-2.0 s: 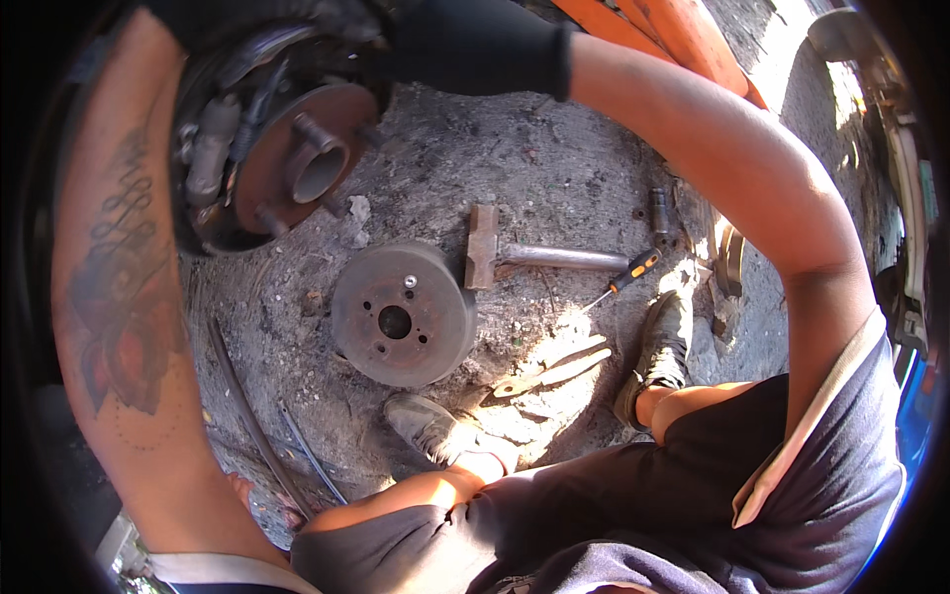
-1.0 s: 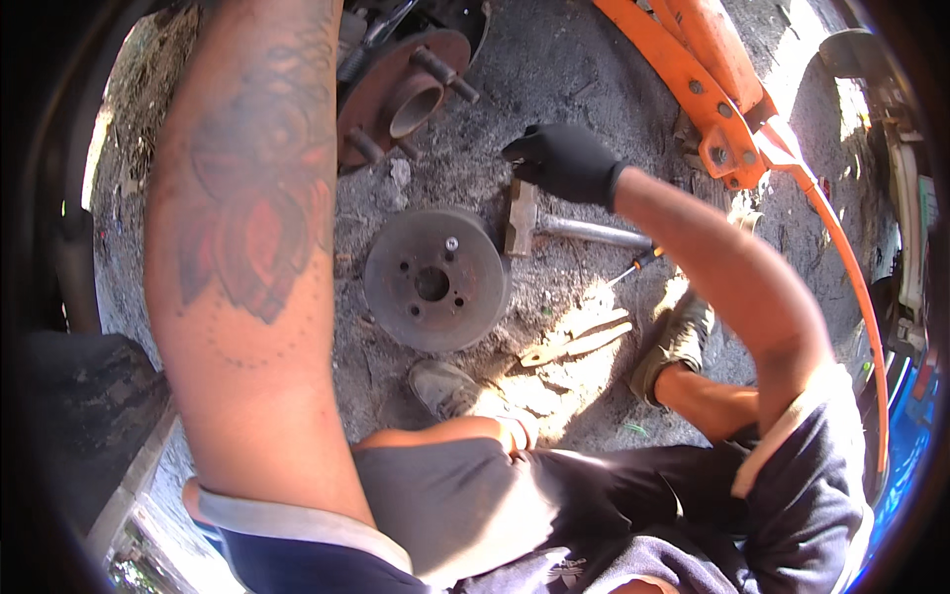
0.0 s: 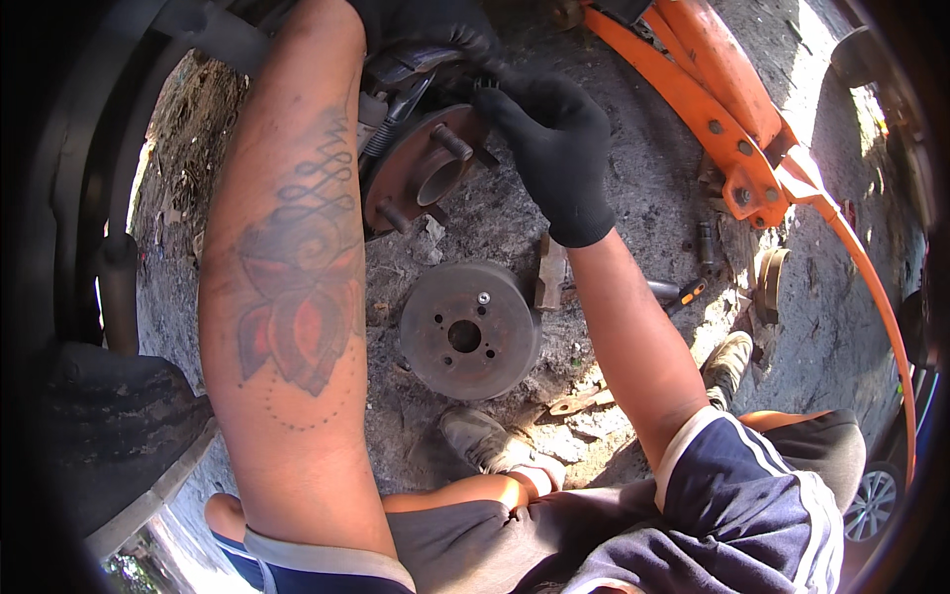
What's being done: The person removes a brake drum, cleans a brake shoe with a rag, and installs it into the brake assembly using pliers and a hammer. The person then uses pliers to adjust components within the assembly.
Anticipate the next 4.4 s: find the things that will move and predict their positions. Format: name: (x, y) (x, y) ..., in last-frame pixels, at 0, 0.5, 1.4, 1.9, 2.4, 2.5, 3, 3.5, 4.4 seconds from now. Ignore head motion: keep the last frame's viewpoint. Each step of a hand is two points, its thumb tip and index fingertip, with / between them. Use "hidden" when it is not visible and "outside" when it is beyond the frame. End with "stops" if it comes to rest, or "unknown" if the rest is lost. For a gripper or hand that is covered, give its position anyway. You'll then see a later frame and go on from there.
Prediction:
small silver spring retainer cap: (482, 298) (482, 298) hidden hidden (522, 109) (516, 99) (484, 87) stops
right hand: (490, 98)/(499, 80) (501, 96)/(498, 98) (481, 295)/(479, 280) (492, 273)/(490, 265) (533, 115)/(523, 106) (522, 110)/(517, 91) (491, 100)/(491, 82) stops

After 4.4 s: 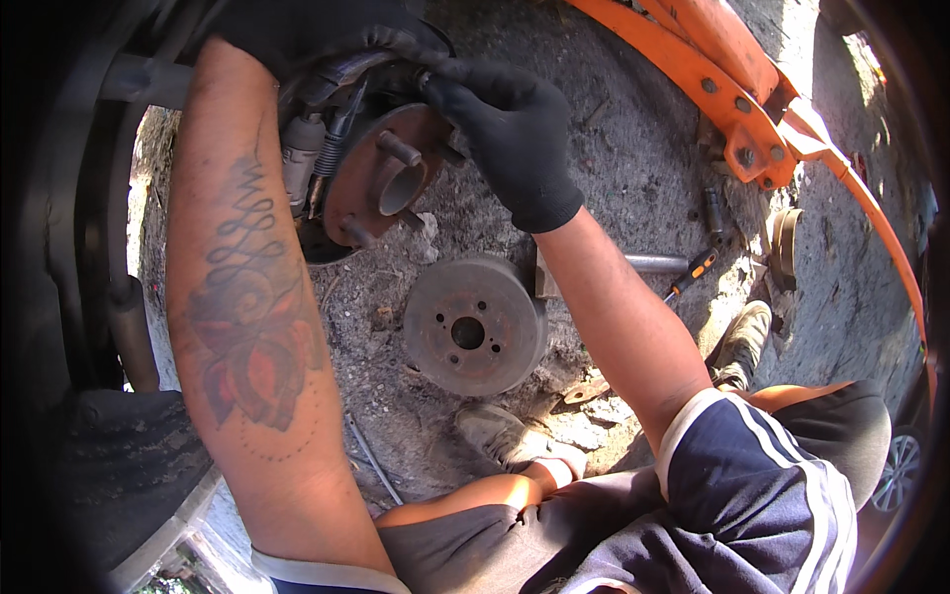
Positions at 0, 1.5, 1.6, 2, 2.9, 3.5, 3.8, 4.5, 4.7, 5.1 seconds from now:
rusty pliers with yellow handles: (594, 389) (594, 389) (594, 389) (594, 389) (594, 389) (594, 389) (594, 389) (610, 383) (608, 384) (746, 338)
small silver spring retainer cap: (425, 79) (440, 78) (439, 76) hidden hidden (435, 77) (423, 81) (442, 84) (434, 79) (457, 62)
left hand: (416, 69)/(411, 24) (369, 47)/outside (384, 57)/(402, 18) (396, 62)/(413, 30) (383, 58)/(398, 7) (357, 39)/(375, 2) (356, 52)/(372, 11) (370, 61)/(386, 12) (364, 65)/(394, 12) (489, 69)/outside
right hand: (440, 90)/(439, 75) (416, 97)/(415, 94) (416, 96)/(415, 96) (420, 94)/(418, 98) (418, 95)/(410, 97) (459, 91)/(450, 89) (636, 227)/(627, 216) (617, 384)/(616, 354) (621, 396)/(615, 394) (710, 350)/(716, 336)

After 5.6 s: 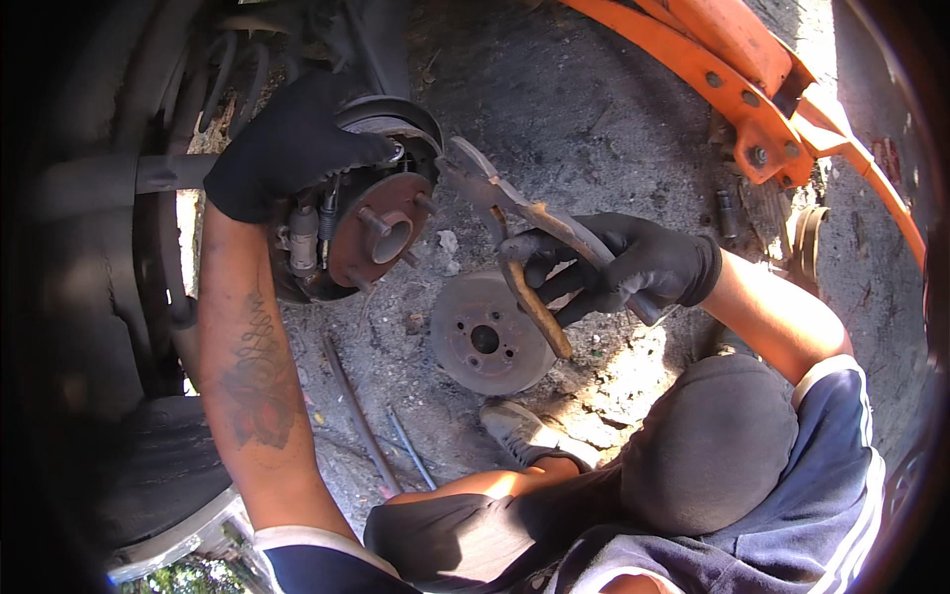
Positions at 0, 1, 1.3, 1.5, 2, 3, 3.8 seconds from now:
rusty pliers with yellow handles: (520, 230) (490, 211) (483, 213) (474, 218) (468, 208) (469, 204) (459, 200)
left hand: (387, 150)/(372, 100) (383, 154)/(367, 110) (378, 160)/(360, 96) (374, 146)/(351, 93) (350, 148)/(356, 111) (396, 116)/(352, 108) (371, 123)/(335, 121)
right hand: (595, 291)/(523, 247) (577, 279)/(466, 244) (544, 255)/(467, 235) (512, 243)/(486, 258) (534, 260)/(452, 246) (542, 220)/(446, 216) (550, 225)/(445, 218)

